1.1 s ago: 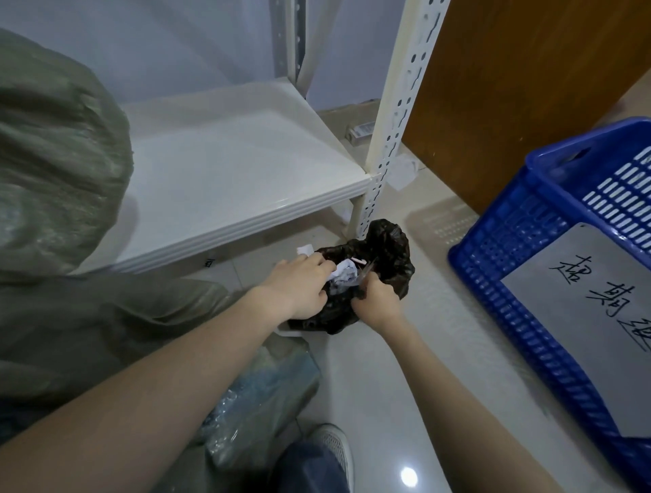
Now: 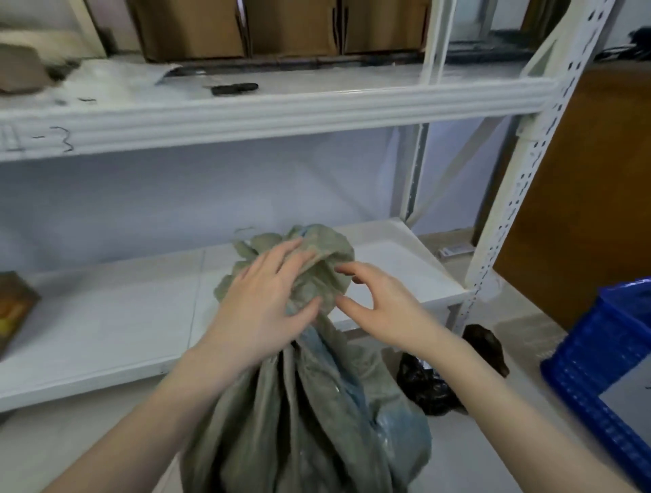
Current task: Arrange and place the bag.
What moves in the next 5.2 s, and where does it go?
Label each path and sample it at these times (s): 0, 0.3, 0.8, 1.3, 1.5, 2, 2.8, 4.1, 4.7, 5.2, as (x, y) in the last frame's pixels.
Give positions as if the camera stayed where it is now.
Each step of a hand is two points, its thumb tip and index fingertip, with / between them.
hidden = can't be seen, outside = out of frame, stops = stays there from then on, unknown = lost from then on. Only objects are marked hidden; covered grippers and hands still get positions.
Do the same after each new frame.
green woven sack tied at the neck: (310, 381) (309, 392) (319, 409) (328, 387) (323, 390) (302, 386) (290, 292) (297, 259) (290, 248) (292, 240)
left hand: (324, 297)/(316, 252) (274, 339)/(252, 282) (304, 368)/(283, 300) (294, 323)/(273, 267) (284, 324)/(279, 272) (282, 285)/(276, 237) (267, 155)/(251, 88) (303, 313)/(255, 217) (288, 265)/(254, 189) (269, 246)/(254, 195)
right hand: (332, 293)/(330, 262) (272, 332)/(293, 291) (289, 328)/(294, 300) (297, 309)/(290, 259) (302, 393)/(323, 309) (262, 340)/(293, 303) (263, 207)/(274, 203) (276, 204)/(284, 192) (271, 321)/(273, 231) (260, 300)/(260, 231)

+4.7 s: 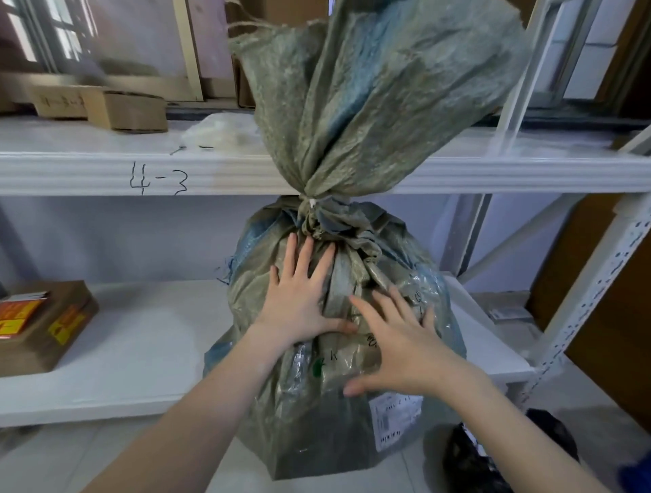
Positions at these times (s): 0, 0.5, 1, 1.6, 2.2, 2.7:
green woven sack tied at the neck: (341, 295) (340, 284) (345, 281) (350, 276) (327, 268) (324, 265)
left hand: (358, 326)/(331, 241) (341, 302)/(329, 247) (329, 327)/(316, 275) (306, 245)/(282, 189) (327, 289)/(328, 250) (323, 288)/(323, 245)
right hand: (343, 392)/(349, 289) (322, 359)/(327, 282) (366, 297)/(356, 291) (369, 304)/(367, 293) (349, 295)/(337, 252) (346, 278)/(334, 231)

